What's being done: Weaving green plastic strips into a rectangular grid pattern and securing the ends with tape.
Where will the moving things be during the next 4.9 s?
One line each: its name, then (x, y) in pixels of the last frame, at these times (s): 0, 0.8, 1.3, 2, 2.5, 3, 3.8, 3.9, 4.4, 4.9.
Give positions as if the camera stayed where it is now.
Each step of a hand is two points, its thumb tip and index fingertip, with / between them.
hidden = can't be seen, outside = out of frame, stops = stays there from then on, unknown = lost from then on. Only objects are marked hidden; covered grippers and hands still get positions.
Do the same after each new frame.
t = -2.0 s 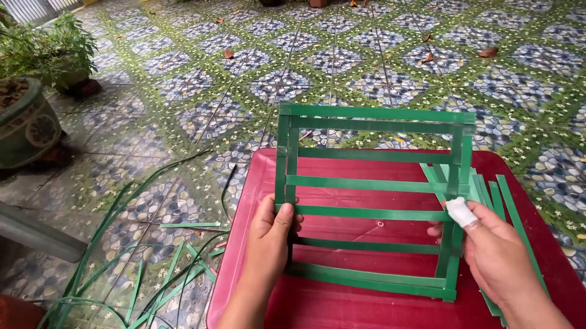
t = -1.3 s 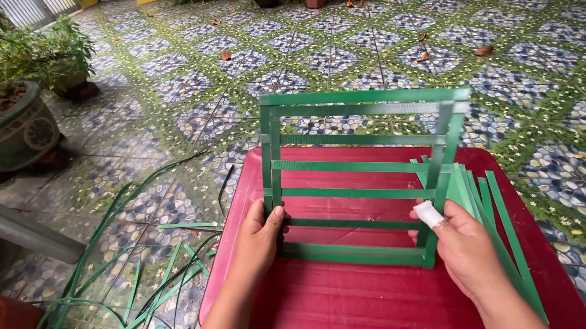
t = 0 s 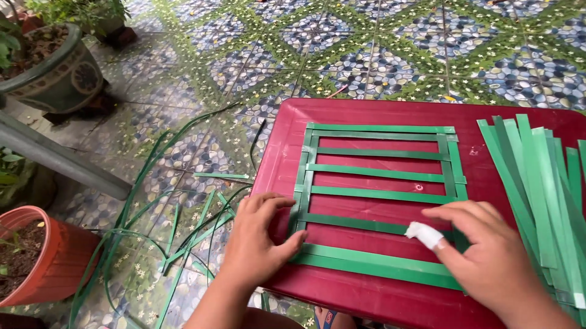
left hand: (305, 233)/(293, 203) (326, 226)/(327, 222) (325, 231)/(326, 225) (314, 273)/(294, 203) (306, 276)/(288, 215) (304, 265)/(287, 216) (308, 267)/(289, 203) (309, 269)/(291, 203) (325, 270)/(316, 211) (327, 268)/(315, 217)
right hand: (428, 240)/(426, 215) (415, 245)/(405, 230) (412, 245)/(407, 235) (474, 291)/(485, 239) (489, 301)/(483, 237) (475, 297)/(481, 244) (474, 297)/(477, 237) (481, 299)/(474, 233) (428, 292)/(427, 233) (441, 288)/(428, 234)

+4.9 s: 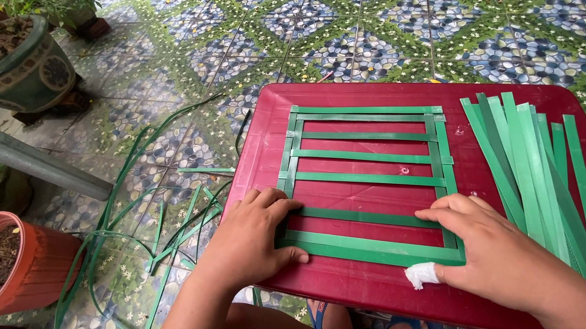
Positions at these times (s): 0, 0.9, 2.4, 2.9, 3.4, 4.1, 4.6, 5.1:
left hand: (313, 259)/(300, 206) (313, 257)/(298, 211) (313, 258)/(302, 215) (315, 267)/(297, 206) (290, 258)/(270, 196) (275, 211)/(267, 202) (332, 221)/(326, 171) (273, 181)/(279, 162)
right hand: (431, 272)/(417, 217) (432, 267)/(417, 223) (436, 270)/(420, 226) (461, 276)/(440, 216) (466, 275)/(454, 223) (463, 275)/(450, 225) (456, 239)/(444, 197) (463, 225)/(456, 182)

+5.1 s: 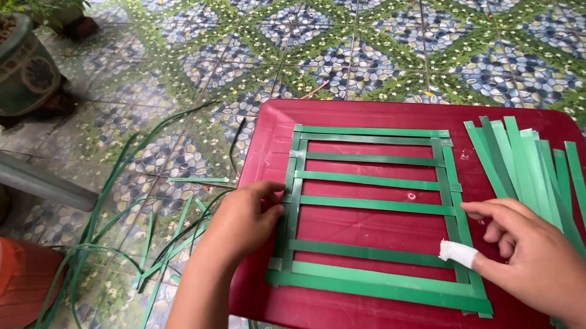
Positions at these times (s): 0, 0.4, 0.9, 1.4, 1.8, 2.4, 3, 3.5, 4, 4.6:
left hand: (278, 209)/(283, 188) (281, 225)/(288, 195) (281, 230)/(287, 197) (282, 228)/(288, 210) (282, 229)/(288, 217) (283, 239)/(288, 222) (283, 238)/(287, 225) (282, 238)/(288, 226) (282, 240)/(288, 226) (281, 232)/(286, 223)
right hand: (473, 257)/(464, 212) (477, 267)/(463, 211) (457, 271)/(454, 213) (458, 270)/(457, 221) (459, 271)/(457, 230) (459, 271)/(459, 237) (466, 264)/(458, 236) (472, 277)/(459, 243) (477, 273)/(459, 245) (480, 269)/(464, 238)

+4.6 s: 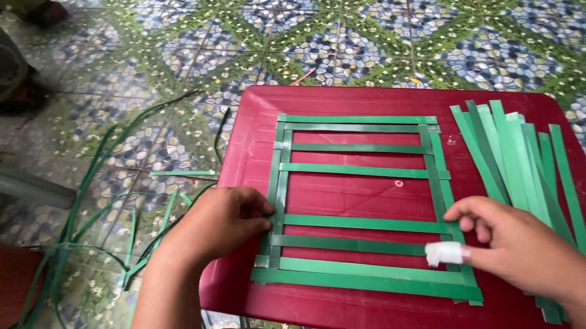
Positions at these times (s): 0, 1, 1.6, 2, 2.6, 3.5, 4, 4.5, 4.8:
left hand: (264, 226)/(269, 216) (269, 196)/(277, 174) (274, 225)/(285, 174) (265, 252)/(286, 178) (268, 253)/(285, 179) (268, 251)/(282, 191) (270, 251)/(280, 194) (272, 249)/(280, 195) (276, 248)/(285, 191)
right hand: (465, 254)/(449, 224) (422, 216)/(415, 178) (451, 226)/(432, 177) (427, 257)/(427, 187) (428, 265)/(427, 180) (432, 262)/(421, 195) (432, 260)/(421, 200) (421, 266)/(438, 190) (421, 267)/(444, 190)

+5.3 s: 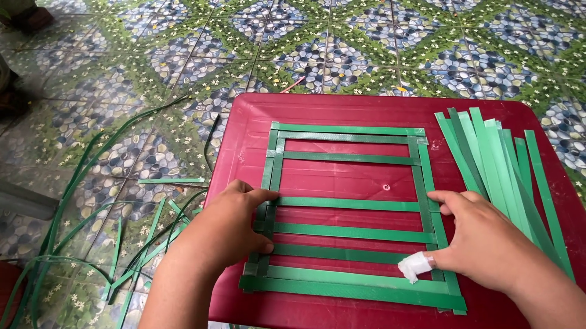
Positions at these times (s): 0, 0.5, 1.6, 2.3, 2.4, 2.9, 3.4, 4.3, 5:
woven green plastic strip frame: (350, 207) (349, 207) (315, 217) (355, 182) (363, 182) (353, 176) stops
left hand: (267, 252)/(276, 194) (268, 252)/(275, 194) (308, 231)/(290, 232) (407, 183)/(399, 180) (422, 179)/(411, 167) (262, 272)/(265, 198) (271, 260)/(274, 201) (275, 260)/(275, 210) (275, 259)/(275, 210)
right hand: (415, 266)/(432, 193) (411, 264)/(431, 194) (529, 178)/(524, 159) (526, 179)/(519, 164) (516, 180)/(514, 165) (427, 262)/(428, 212) (420, 271)/(414, 214) (419, 267)/(410, 228) (418, 269)/(411, 230)

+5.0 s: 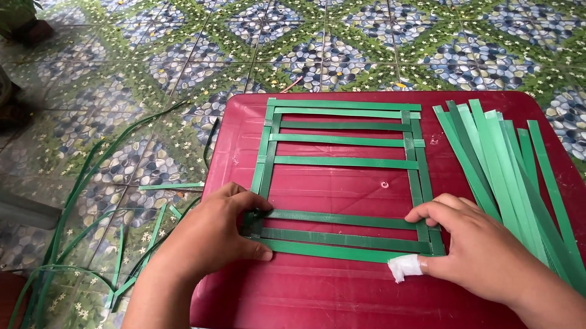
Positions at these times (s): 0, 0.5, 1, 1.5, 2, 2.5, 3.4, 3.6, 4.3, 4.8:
woven green plastic strip frame: (344, 175) (347, 177) (346, 178) (347, 180) (348, 179) (346, 183) (347, 185) (348, 183) (346, 183) (349, 187)
left hand: (268, 260)/(268, 210) (267, 261)/(269, 210) (306, 253)/(301, 149) (310, 254)/(297, 173) (309, 253)/(291, 204) (271, 277)/(270, 188) (276, 276)/(273, 198) (281, 274)/(275, 198) (293, 268)/(296, 205) (305, 272)/(308, 225)
right hand: (416, 265)/(408, 226) (413, 267)/(408, 230) (385, 280)/(385, 159) (398, 263)/(388, 177) (403, 260)/(388, 201) (402, 279)/(389, 198) (417, 278)/(407, 199) (431, 279)/(429, 197) (435, 272)/(422, 209) (434, 273)/(411, 226)

